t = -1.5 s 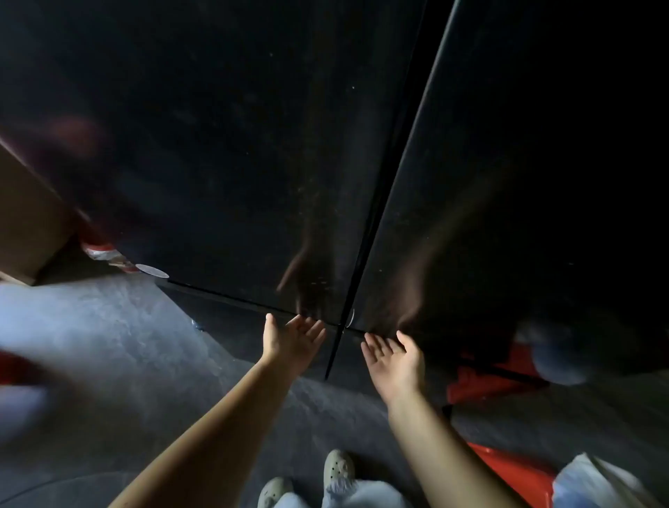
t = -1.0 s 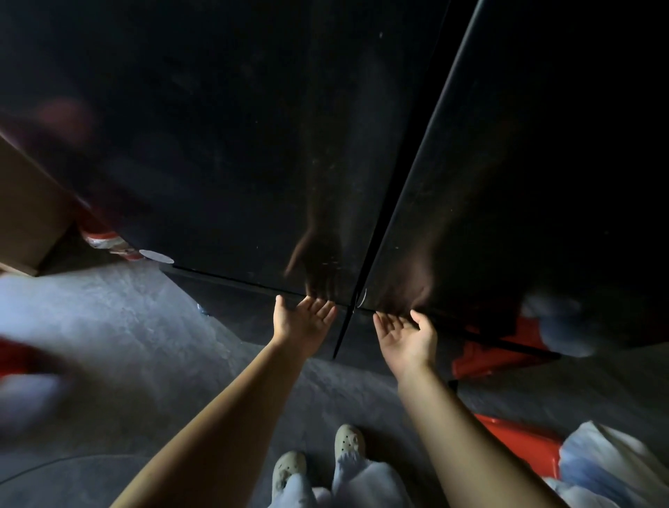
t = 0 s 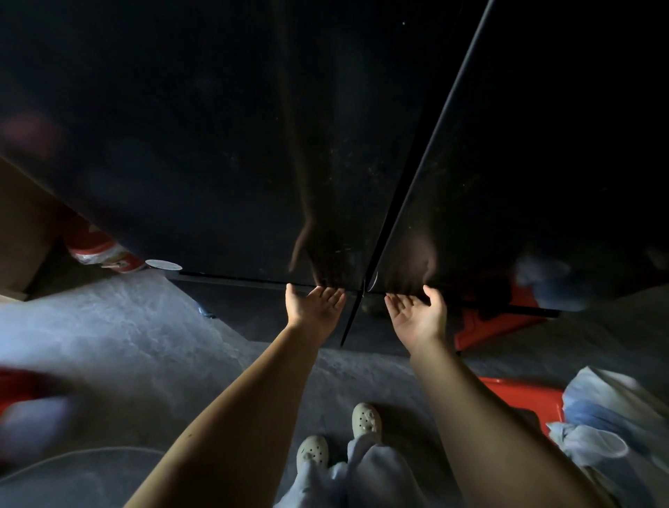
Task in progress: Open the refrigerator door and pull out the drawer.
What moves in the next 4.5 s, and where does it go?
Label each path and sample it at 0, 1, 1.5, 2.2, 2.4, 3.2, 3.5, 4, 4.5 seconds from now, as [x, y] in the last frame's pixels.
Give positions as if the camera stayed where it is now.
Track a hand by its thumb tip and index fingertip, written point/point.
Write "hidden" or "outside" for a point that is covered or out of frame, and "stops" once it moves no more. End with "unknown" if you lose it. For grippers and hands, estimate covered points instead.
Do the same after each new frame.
black refrigerator door with oval sticker: [230, 131] [222, 147] [193, 160] [183, 225] [189, 243] [183, 241] [176, 244] outside outside
plain black refrigerator door: [538, 147] [536, 161] [568, 195] [642, 293] outside outside stops
left hand: [297, 280]/[330, 288] [296, 290]/[331, 292] [272, 339]/[314, 339] [263, 396]/[300, 388] [272, 403]/[309, 393] [256, 403]/[305, 404] [206, 451]/[262, 443] outside/[139, 500] outside
right hand: [420, 286]/[402, 290] [418, 295]/[402, 291] [429, 333]/[415, 329] [455, 404]/[438, 403] [465, 431]/[444, 420] [408, 479]/[401, 468] [310, 468]/[345, 408] outside outside

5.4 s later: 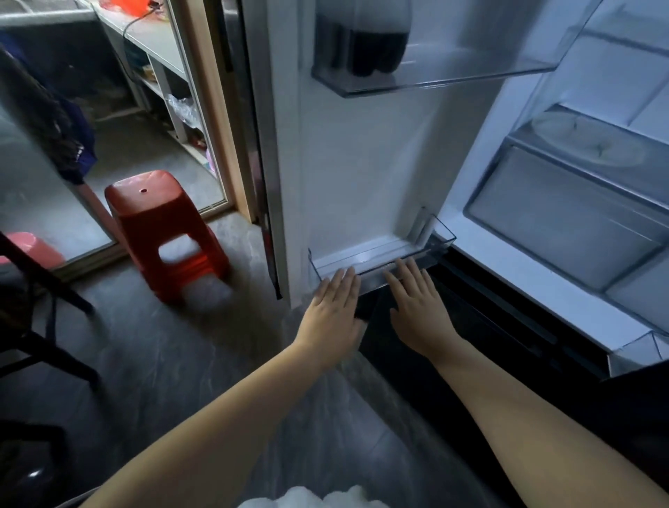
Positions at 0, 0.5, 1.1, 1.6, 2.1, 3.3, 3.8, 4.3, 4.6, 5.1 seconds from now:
black refrigerator door with oval sticker: [382, 136] [365, 128] [359, 113] [340, 103] [380, 118] stops
plain black refrigerator door: [643, 372] [643, 372] [643, 372] [643, 372] [643, 372] outside outside hidden hidden hidden
left hand: [359, 312]/[354, 271] [334, 286]/[323, 246] [319, 284]/[312, 238] [395, 281]/[398, 234] [523, 316]/[542, 271] [646, 394]/outside outside outside outside outside
right hand: [395, 310]/[391, 266] [367, 291]/[372, 244] [356, 281]/[359, 237] [419, 270]/[433, 235] [562, 322]/[596, 287] [646, 419]/outside outside outside outside outside

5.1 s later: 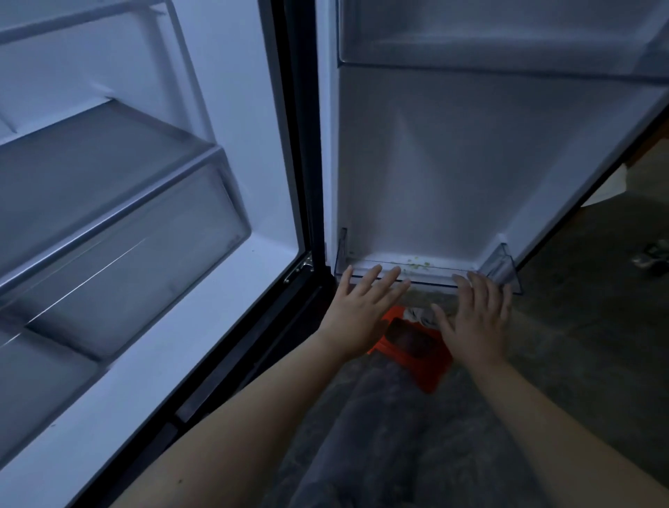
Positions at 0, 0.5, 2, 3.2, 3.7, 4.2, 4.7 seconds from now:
plain black refrigerator door: [460, 131] [461, 130] [354, 237] stops
clear-fronted white drawer: [37, 382] [37, 382] [37, 382] [37, 382] [37, 382] outside outside
clear-fronted white drawer with dark specks: [131, 262] [131, 262] [131, 262] [131, 262] [131, 262] [170, 247] [187, 253]
left hand: [384, 318]/[403, 278] [403, 310]/[416, 261] outside outside outside outside outside
right hand: [438, 302]/[462, 280] [442, 277]/[470, 257] outside/[156, 465] [55, 375]/[12, 334] [85, 292]/[76, 295] [81, 283]/[68, 281] [105, 306]/[94, 305]

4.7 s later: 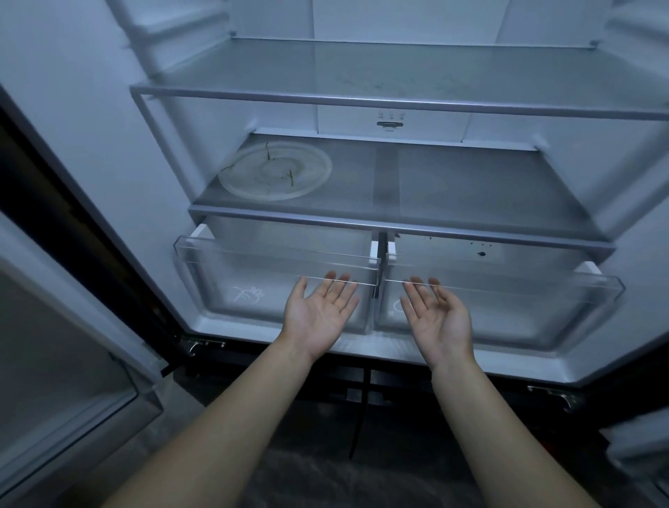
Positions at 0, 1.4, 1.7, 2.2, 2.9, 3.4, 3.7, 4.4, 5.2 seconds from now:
clear-fronted white drawer: [277, 278] [278, 306] [278, 307] [277, 320] [276, 321] [275, 321] [275, 321] [276, 298] [282, 286]
clear-fronted white drawer with dark specks: [491, 296] [503, 322] [506, 322] [516, 341] [525, 343] [520, 333] [519, 342] [533, 340] [533, 340]
left hand: [310, 273]/[339, 274] [374, 310]/[369, 278] [367, 313]/[367, 290] [365, 338]/[366, 315] [371, 347]/[367, 311] [451, 338]/[446, 310] [439, 343]/[438, 323] [308, 328]/[291, 305] [154, 456]/[119, 382]
right hand: [429, 287]/[426, 281] [411, 327]/[422, 286] [424, 326]/[421, 290] [427, 341]/[423, 308] [433, 368]/[427, 323] [481, 347]/[509, 342] [471, 353]/[503, 351] [341, 342]/[336, 306] [186, 421]/[178, 359]

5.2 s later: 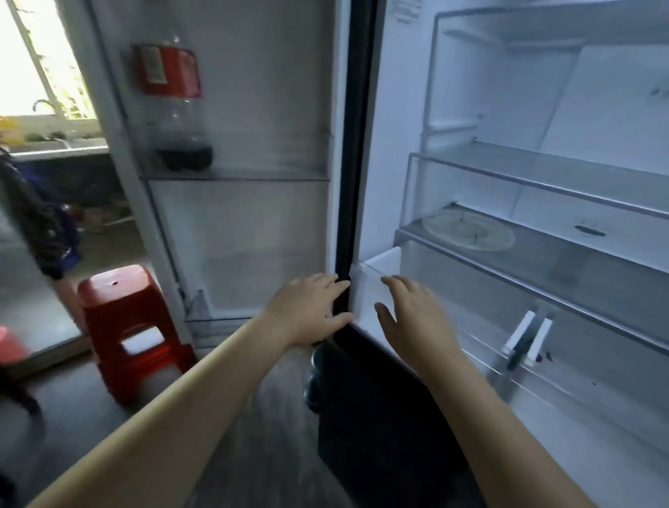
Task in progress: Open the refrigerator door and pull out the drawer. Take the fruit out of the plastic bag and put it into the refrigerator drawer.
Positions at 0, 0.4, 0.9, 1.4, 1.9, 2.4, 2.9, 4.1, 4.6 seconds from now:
left hand: [354, 310]/[351, 272] outside/[7, 287] unknown
right hand: [377, 301]/[384, 274] [39, 343]/[86, 281] outside outside outside outside outside outside outside

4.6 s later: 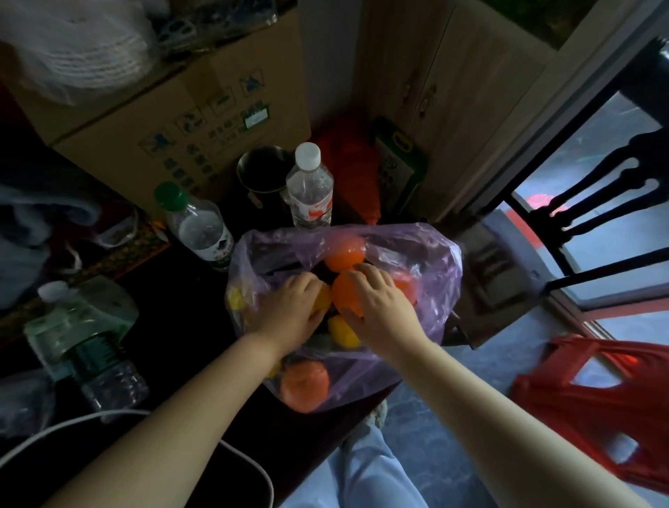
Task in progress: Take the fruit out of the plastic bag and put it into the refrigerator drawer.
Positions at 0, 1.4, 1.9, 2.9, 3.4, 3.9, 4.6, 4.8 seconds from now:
yellow lemon: [317, 299] outside hidden hidden hidden hidden hidden hidden
orange: [353, 292] outside hidden hidden hidden hidden hidden hidden
left hand: [323, 310]/[324, 288] outside unknown
right hand: [342, 307]/[346, 268] outside unknown

